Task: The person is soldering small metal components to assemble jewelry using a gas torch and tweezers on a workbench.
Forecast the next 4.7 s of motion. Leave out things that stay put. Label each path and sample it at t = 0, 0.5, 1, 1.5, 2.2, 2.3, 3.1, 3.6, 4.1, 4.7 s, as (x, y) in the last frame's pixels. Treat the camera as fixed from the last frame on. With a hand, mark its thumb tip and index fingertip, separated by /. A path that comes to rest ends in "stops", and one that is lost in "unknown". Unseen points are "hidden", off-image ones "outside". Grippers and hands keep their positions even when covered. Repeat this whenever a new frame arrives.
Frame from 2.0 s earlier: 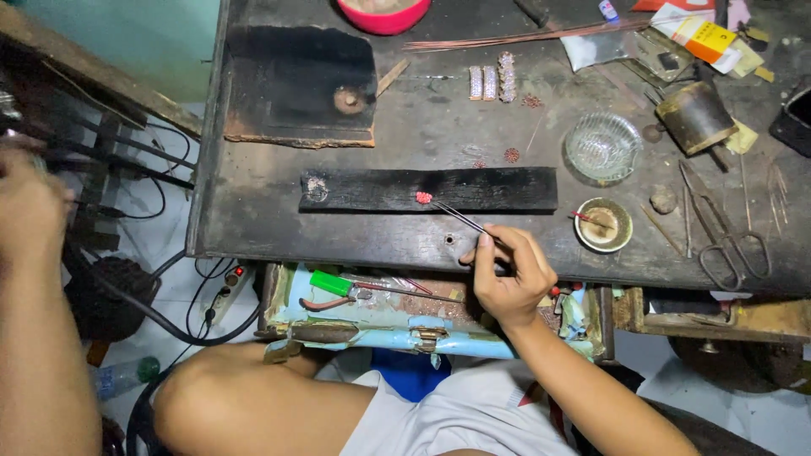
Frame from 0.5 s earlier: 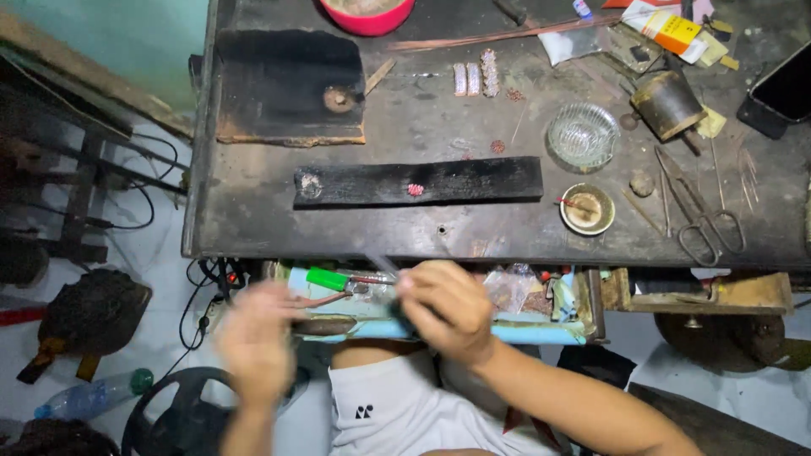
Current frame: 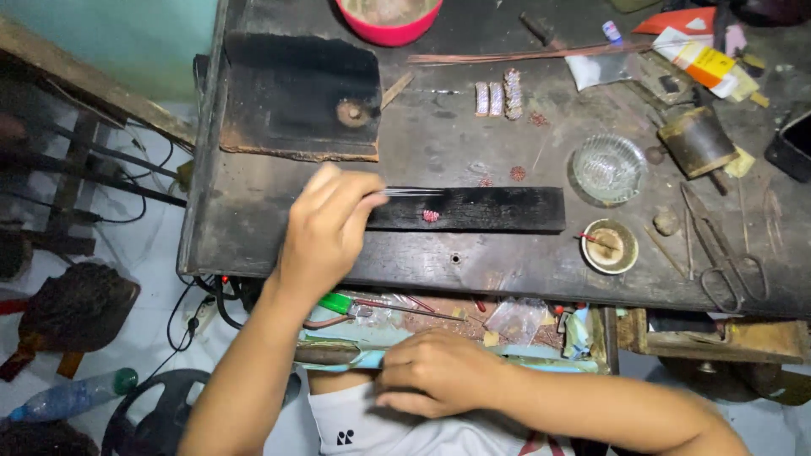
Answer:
metal tweezers: (395, 191) (397, 208) stops
left hand: (380, 199)/(381, 191) (385, 209)/(392, 203) (385, 208)/(390, 202) (380, 208)/(386, 208) stops
right hand: (383, 402)/(388, 389) (399, 404)/(397, 404) stops

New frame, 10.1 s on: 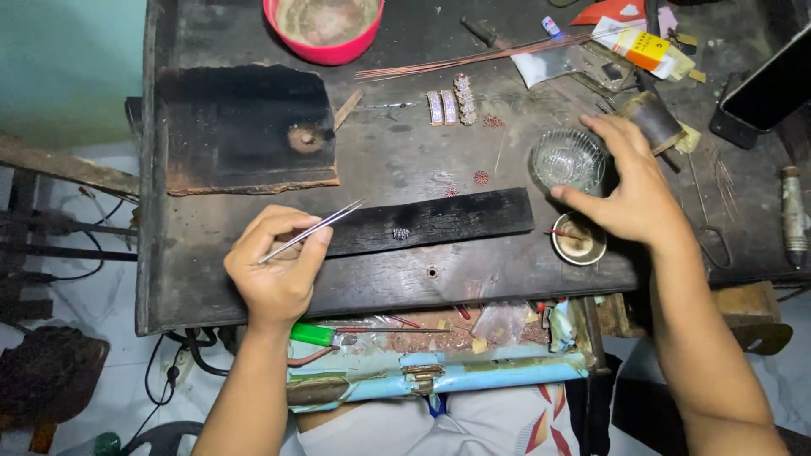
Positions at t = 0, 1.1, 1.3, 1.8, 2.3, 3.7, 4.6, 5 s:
metal tweezers: (310, 232) (370, 300) (378, 303) (386, 302) (388, 301) (323, 261) (337, 261) (337, 264)
ribbed glass dish: (568, 162) (444, 288) (445, 289) (443, 286) (443, 287) (492, 253) (554, 172) (554, 172)
left hand: (323, 234)/(314, 225) (384, 305)/(381, 295) (391, 308)/(389, 300) (397, 307)/(397, 297) (398, 304)/(401, 296) (339, 263)/(334, 254) (356, 261)/(351, 249) (359, 261)/(353, 251)
right hand: (559, 195)/(584, 119) (441, 332)/(454, 246) (439, 329)/(453, 255) (435, 323)/(456, 256) (433, 321)/(454, 259) (473, 289)/(524, 213) (390, 331)/(387, 276) (369, 352)/(366, 276)

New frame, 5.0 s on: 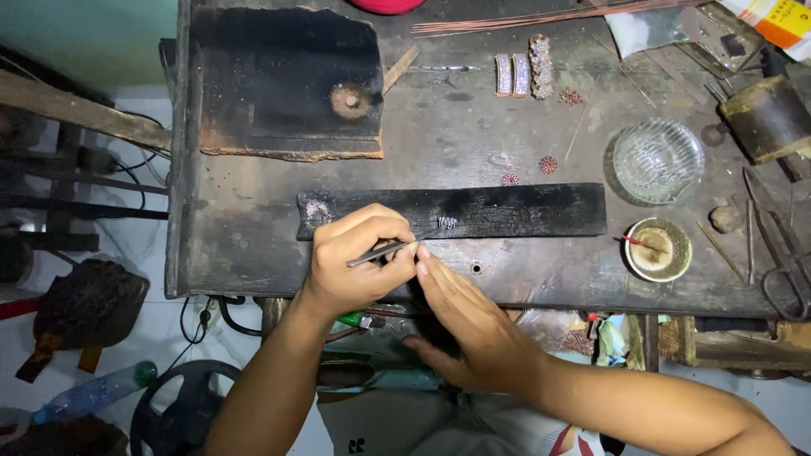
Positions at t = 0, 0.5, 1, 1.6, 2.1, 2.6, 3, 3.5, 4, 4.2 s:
metal tweezers: (387, 250) (387, 248) (387, 248) (386, 248) (385, 248) (431, 275) (443, 271) (427, 261) stops
gas torch with bent nozzle: hidden hidden hidden hidden hidden hidden hidden hidden (45, 383) outside
left hand: (411, 248)/(406, 238) (413, 247)/(408, 237) (412, 248)/(408, 238) (411, 247)/(407, 237) (411, 249)/(407, 237) (430, 285)/(431, 276) (430, 285)/(420, 284) (102, 207)/(67, 196) (103, 391)/(86, 371) (236, 452)/(259, 418)
right hand: (412, 344)/(416, 264) (411, 344)/(418, 262) (412, 343)/(417, 262) (411, 342)/(415, 262) (413, 346)/(415, 264) (408, 366)/(408, 354) (409, 379)/(406, 366) (420, 438)/(419, 422) outside/(380, 452) outside/(301, 437)

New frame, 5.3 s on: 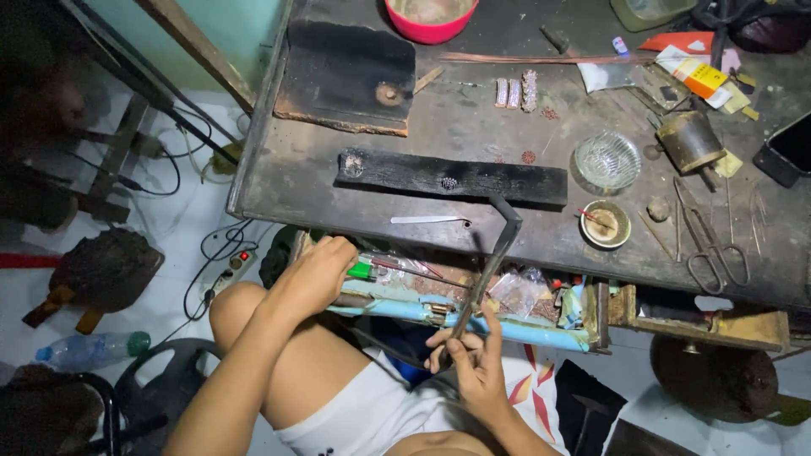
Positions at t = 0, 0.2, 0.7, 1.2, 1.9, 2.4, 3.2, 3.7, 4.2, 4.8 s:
metal tweezers: (428, 219) (428, 219) (428, 219) (428, 219) (428, 219) (428, 219) (449, 239) (546, 228) (537, 194) (499, 194)
gas torch with bent nozzle: (479, 289) (475, 291) (468, 297) (461, 299) (451, 290) (398, 270) (409, 271) stops
green lighter: (362, 271) (364, 283) (377, 293) (418, 261) (416, 259) (404, 284) stops
left hand: (348, 265)/(349, 263) (351, 280)/(358, 265) (368, 296)/(366, 291) (418, 268)/(431, 261) (424, 257)/(428, 255) (389, 316)/(384, 283) (402, 312)/(398, 296) stops
right hand: (453, 345)/(478, 302) (449, 352)/(479, 311) (444, 358)/(471, 317) (438, 364)/(461, 321) (428, 355)/(452, 309) (407, 345)/(399, 295) (433, 257)/(435, 246) (530, 244)/(537, 245) (535, 204)/(544, 190) (517, 210)/(519, 200)

